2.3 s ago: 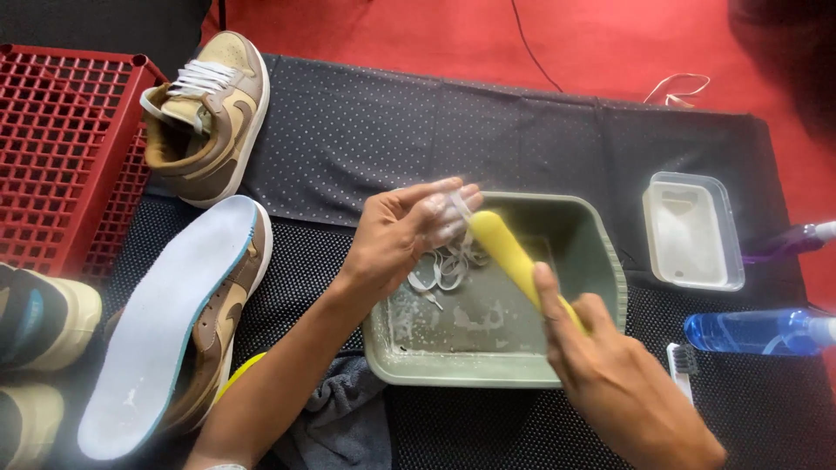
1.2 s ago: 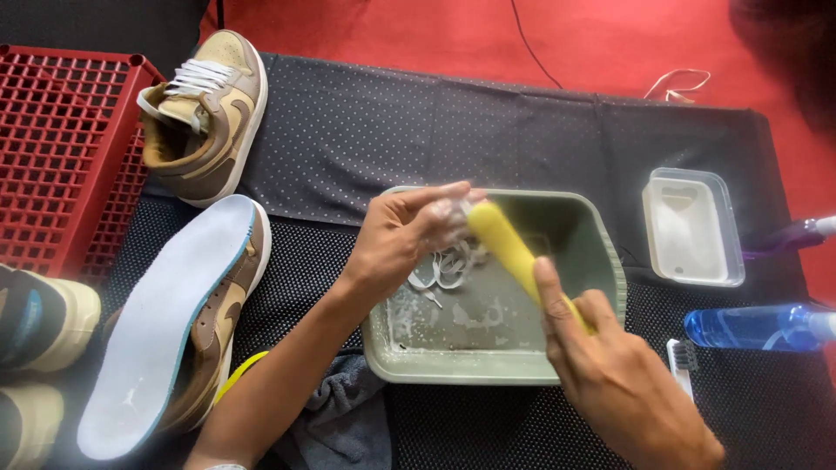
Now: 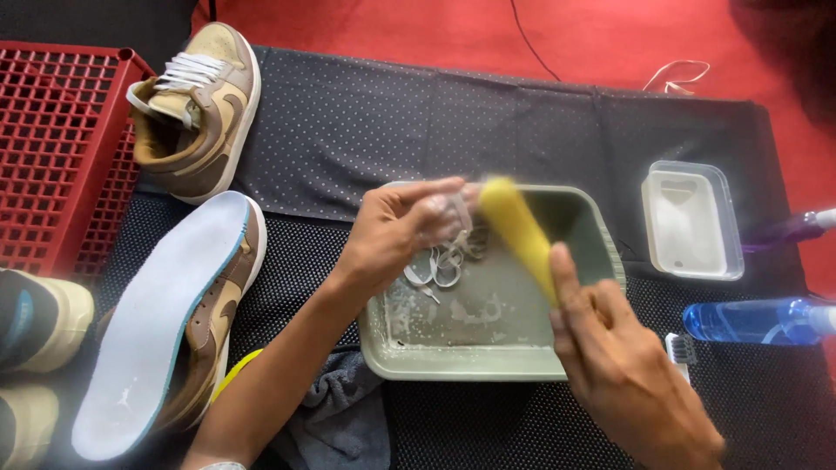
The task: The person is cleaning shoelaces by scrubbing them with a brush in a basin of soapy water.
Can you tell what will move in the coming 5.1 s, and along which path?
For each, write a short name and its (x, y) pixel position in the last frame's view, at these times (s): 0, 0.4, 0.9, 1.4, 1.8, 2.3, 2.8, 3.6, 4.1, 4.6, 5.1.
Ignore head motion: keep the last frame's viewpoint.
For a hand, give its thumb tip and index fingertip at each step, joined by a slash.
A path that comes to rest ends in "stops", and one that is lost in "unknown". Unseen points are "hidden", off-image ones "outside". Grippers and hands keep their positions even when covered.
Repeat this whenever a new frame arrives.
yellow scrub brush: (532, 244) (508, 274) (531, 236) (528, 241) (526, 244) (522, 245) (512, 260) (507, 235) (514, 231) (539, 237) (512, 244)
left hand: (449, 205)/(463, 179) (428, 187)/(447, 167) (460, 217)/(468, 188) (461, 219)/(467, 185) (462, 220)/(470, 186) (473, 232)/(473, 184) (449, 212)/(465, 173) (461, 223)/(473, 183) (459, 221)/(473, 186) (444, 200)/(464, 180) (453, 209)/(478, 188)
right hand: (555, 326)/(558, 255) (544, 352)/(531, 275) (559, 316)/(559, 244) (559, 318)/(556, 247) (555, 317)/(552, 248) (552, 320)/(548, 249) (544, 330)/(535, 260) (527, 301)/(533, 239) (536, 301)/(542, 239) (568, 311)/(568, 248) (542, 314)/(538, 249)

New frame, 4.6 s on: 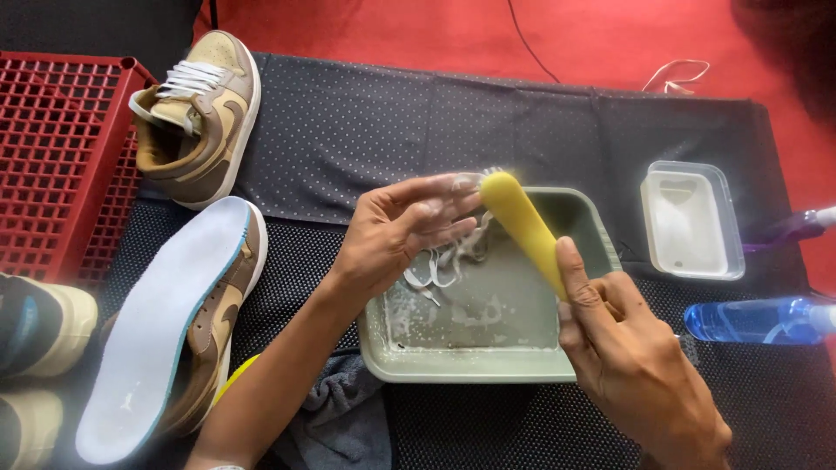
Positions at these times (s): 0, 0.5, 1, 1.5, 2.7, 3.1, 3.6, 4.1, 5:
yellow scrub brush: (536, 239) (509, 246) (510, 261) (497, 250) (504, 258) (495, 238) (496, 238) (508, 230) (516, 256)
left hand: (441, 203)/(461, 183) (450, 212)/(474, 191) (435, 196)/(455, 170) (425, 188)/(445, 160) (434, 193)/(454, 169) (440, 197)/(462, 176) (455, 216)/(479, 191) (448, 207)/(464, 182) (415, 178)/(436, 159)
right hand: (566, 312)/(564, 249) (539, 315)/(534, 251) (544, 335)/(535, 262) (526, 319)/(518, 251) (537, 331)/(526, 258) (517, 309)/(516, 239) (518, 311)/(519, 240) (529, 300)/(537, 240) (550, 328)/(543, 257)

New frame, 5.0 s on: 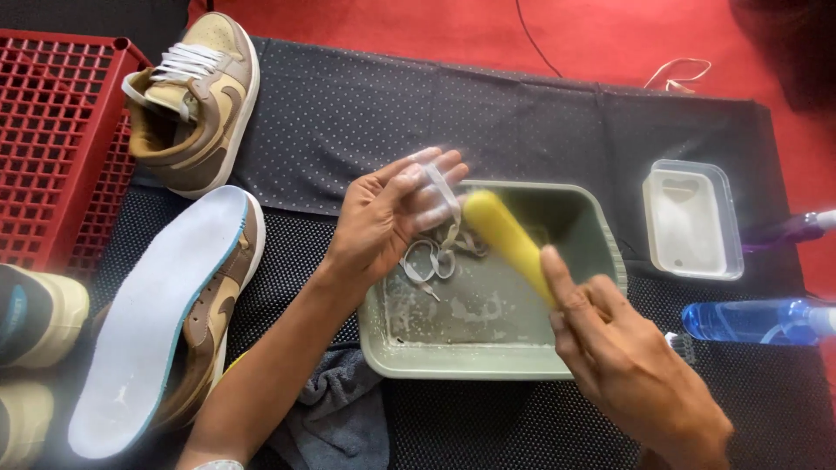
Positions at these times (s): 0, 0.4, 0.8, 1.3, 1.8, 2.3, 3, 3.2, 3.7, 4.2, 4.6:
yellow scrub brush: (522, 253) (508, 253) (503, 232) (516, 230) (512, 227) (510, 228) (503, 252) (534, 238) (535, 232) (528, 239) (504, 261)
white shoelace: (443, 238) (439, 238) (451, 255) (455, 251) (451, 249) (452, 249) (444, 242) (449, 243) (449, 239) stops
left hand: (421, 172)/(442, 153) (418, 172)/(437, 149) (459, 204)/(484, 182) (466, 212)/(484, 186) (458, 208)/(474, 185) (465, 208)/(483, 185) (435, 182)/(455, 163) (450, 194)/(464, 169) (448, 193)/(465, 169) (439, 187)/(458, 164) (424, 175)/(444, 155)
right hand: (555, 327)/(551, 255) (539, 326)/(531, 253) (524, 300)/(528, 235) (539, 302)/(549, 237) (533, 299)/(543, 237) (531, 302)/(539, 235) (531, 329)/(526, 252) (555, 312)/(563, 247) (555, 308)/(564, 240) (555, 320)/(556, 250) (540, 340)/(528, 265)

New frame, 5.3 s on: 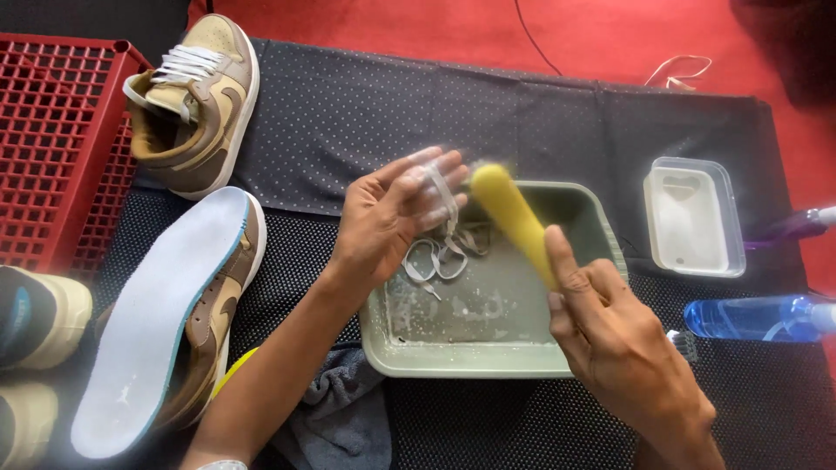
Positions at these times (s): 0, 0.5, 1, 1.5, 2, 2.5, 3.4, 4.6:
yellow scrub brush: (526, 230) (498, 259) (495, 255) (492, 246) (484, 245) (511, 229) (531, 236) (530, 228)
left hand: (423, 171)/(442, 151) (424, 174)/(438, 158) (422, 176)/(438, 159) (422, 175)/(435, 157) (416, 169)/(427, 148) (454, 204)/(470, 183) (445, 192)/(462, 168) (451, 193)/(466, 172)
right hand: (552, 301)/(555, 237) (534, 327)/(521, 259) (529, 327)/(517, 257) (525, 312)/(515, 245) (515, 309)/(506, 247) (533, 293)/(540, 235) (559, 306)/(559, 243) (551, 296)/(560, 238)

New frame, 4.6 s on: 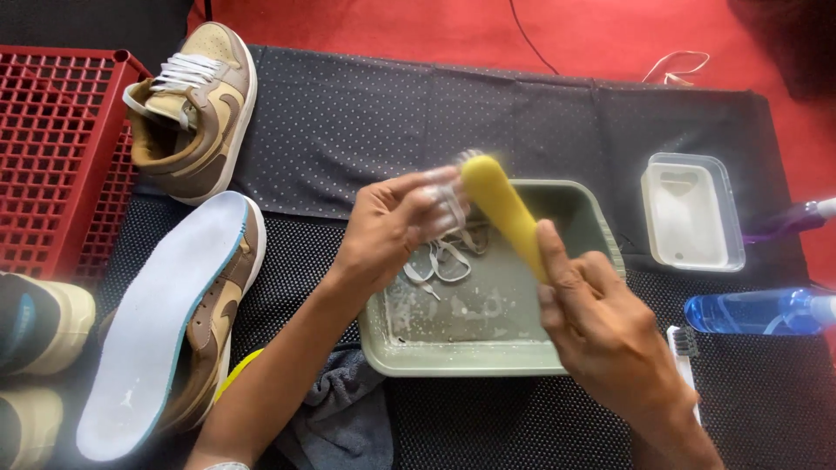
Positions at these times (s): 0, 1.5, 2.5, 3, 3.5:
yellow scrub brush: (519, 225) (513, 247) (499, 257) (489, 238) (493, 239)
left hand: (441, 192)/(456, 171) (431, 188)/(448, 172) (414, 177)/(434, 158) (437, 205)/(448, 167) (434, 191)/(453, 171)
right hand: (541, 292)/(548, 234) (550, 316)/(540, 251) (538, 325)/(521, 259) (528, 297)/(513, 238) (531, 300)/(518, 241)

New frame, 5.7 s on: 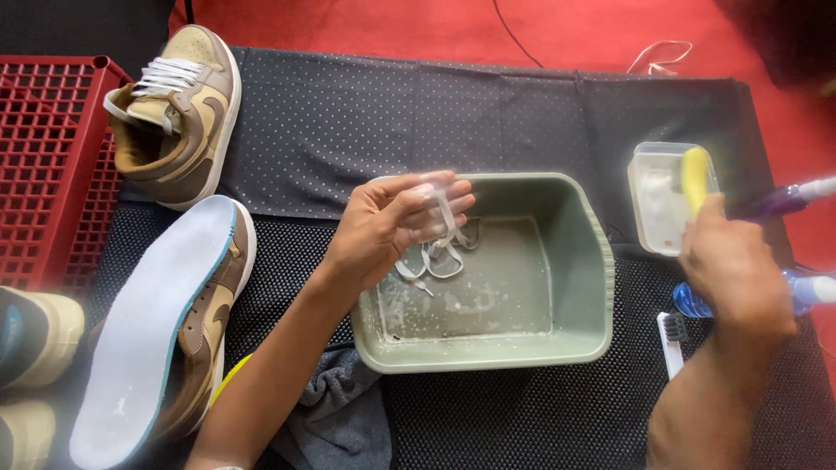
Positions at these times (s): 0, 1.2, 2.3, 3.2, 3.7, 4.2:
yellow scrub brush: (698, 193) (487, 234) (486, 238) (493, 227) (519, 221) (520, 226)
left hand: (430, 190)/(455, 175) (432, 189)/(453, 169) (421, 184)/(440, 166) (434, 193)/(448, 173) (432, 189)/(448, 170) (419, 180)/(437, 164)
right hand: (697, 226)/(712, 221) (516, 300)/(511, 235) (521, 305)/(508, 238) (529, 287)/(523, 230) (542, 284)/(544, 227) (548, 294)/(546, 237)

